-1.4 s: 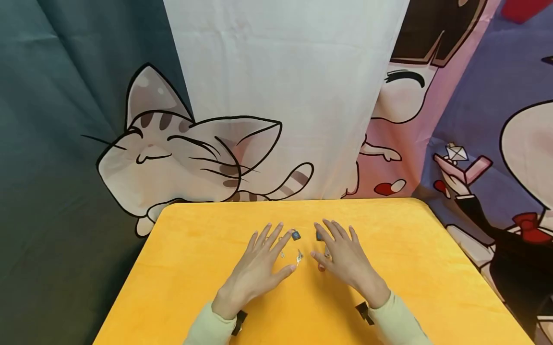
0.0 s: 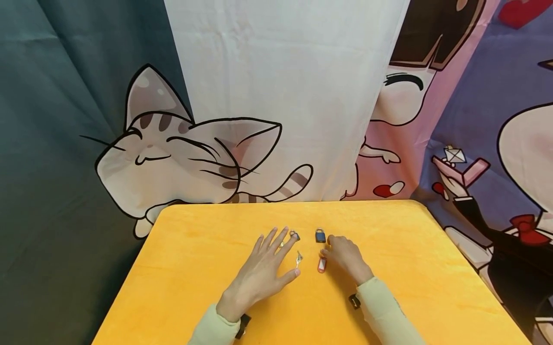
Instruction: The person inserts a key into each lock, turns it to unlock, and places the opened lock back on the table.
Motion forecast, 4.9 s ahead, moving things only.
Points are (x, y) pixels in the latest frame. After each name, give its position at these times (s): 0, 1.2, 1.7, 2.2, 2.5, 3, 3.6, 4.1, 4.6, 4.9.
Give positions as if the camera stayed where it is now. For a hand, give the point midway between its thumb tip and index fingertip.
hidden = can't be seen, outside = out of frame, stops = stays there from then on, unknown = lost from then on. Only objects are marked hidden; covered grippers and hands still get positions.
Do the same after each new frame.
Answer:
key with red tag: (322, 264) (323, 264) (323, 264) (325, 258) (327, 251) (321, 249) (314, 252) (306, 261) (302, 267) (303, 266)
right hand: (325, 252) (327, 259) (327, 255) (327, 246) (326, 242) (320, 239) (310, 247) (304, 257) (299, 262) (299, 260)

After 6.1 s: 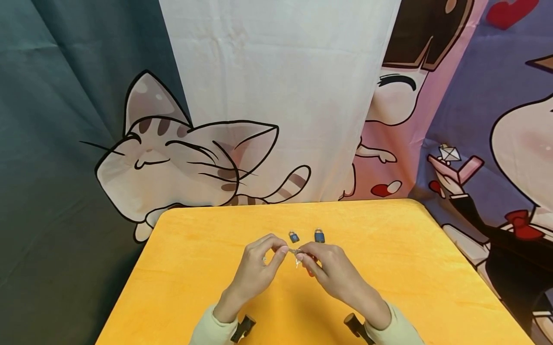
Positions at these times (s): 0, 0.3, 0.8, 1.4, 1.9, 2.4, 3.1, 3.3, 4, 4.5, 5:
key with red tag: (301, 256) (299, 254) (311, 248) (325, 246) stops
larger blue padlock: (320, 237) (320, 237) (320, 237) (320, 237) (320, 237) hidden hidden hidden (325, 235) (325, 237) (329, 225)
right hand: (295, 260) (298, 262) (311, 257) (324, 253) (325, 254) stops

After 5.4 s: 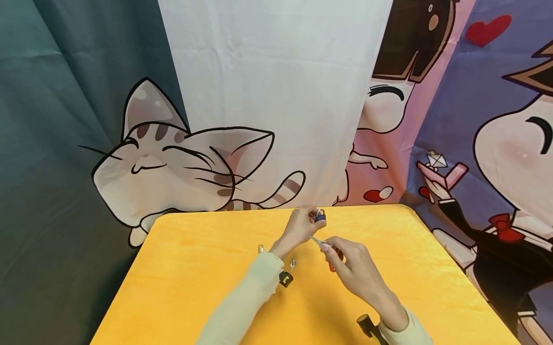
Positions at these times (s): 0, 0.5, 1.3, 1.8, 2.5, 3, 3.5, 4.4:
key with red tag: (323, 245) (323, 245) (318, 244) (313, 246) (303, 249) (302, 251) (300, 252) (300, 255)
larger blue padlock: (320, 217) (315, 215) (296, 218) (287, 225) (279, 236) (281, 238) (285, 242) (288, 245)
left hand: (323, 222) (318, 218) (298, 220) (287, 228) (279, 238) (280, 241) (284, 243) (289, 248)
right hand: (322, 253) (322, 252) (318, 252) (312, 253) (301, 258) stops

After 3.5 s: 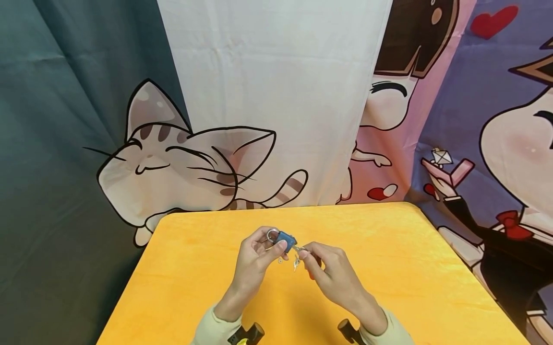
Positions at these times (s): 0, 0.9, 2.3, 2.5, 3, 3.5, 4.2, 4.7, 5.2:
key with red tag: (302, 251) (301, 254) (303, 255) (303, 255) (304, 260) (303, 265) (294, 261) (296, 263) hidden
larger blue padlock: (284, 241) (288, 245) (290, 245) (290, 245) (289, 244) (287, 242) (286, 242) (288, 245) (293, 249)
left hand: (285, 242) (290, 246) (291, 247) (293, 247) (291, 248) (288, 246) (287, 247) (292, 252) (296, 254)
right hand: (300, 259) (300, 260) (300, 261) (300, 261) (299, 262) (295, 260) (296, 248) (297, 245) (287, 251)

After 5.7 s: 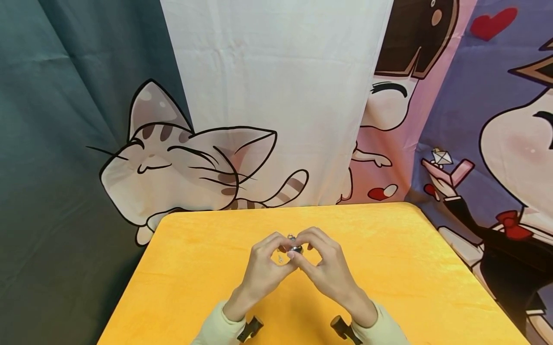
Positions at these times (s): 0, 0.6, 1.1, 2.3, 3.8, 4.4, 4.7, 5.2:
key with red tag: hidden hidden (284, 258) hidden (292, 257) (293, 254) (301, 254) (314, 253)
larger blue padlock: (296, 249) (296, 250) (297, 248) (294, 244) (283, 237) (289, 237) (297, 235) (311, 233)
left hand: (300, 255) (296, 255) (294, 252) (290, 249) (282, 241) (288, 237) (295, 236) (310, 234)
right hand: (290, 251) (298, 249) (301, 246) (308, 251) (306, 248) (312, 247) (311, 246) (317, 252)

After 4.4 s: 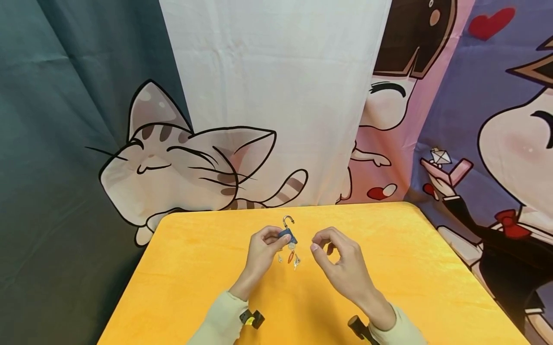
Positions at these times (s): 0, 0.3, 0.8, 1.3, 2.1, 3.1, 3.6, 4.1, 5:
key with red tag: (291, 253) (299, 253) (313, 252) (316, 250) (316, 256) stops
larger blue padlock: (288, 236) (295, 234) (310, 233) (313, 235) (317, 240) stops
left hand: (287, 237) (294, 236) (309, 234) (314, 237) (316, 244) (317, 232) (312, 225) (296, 224) (279, 234)
right hand: (311, 246) (310, 245) (316, 251) (317, 253) (314, 257) (318, 250) (316, 247) (315, 241) (305, 231)

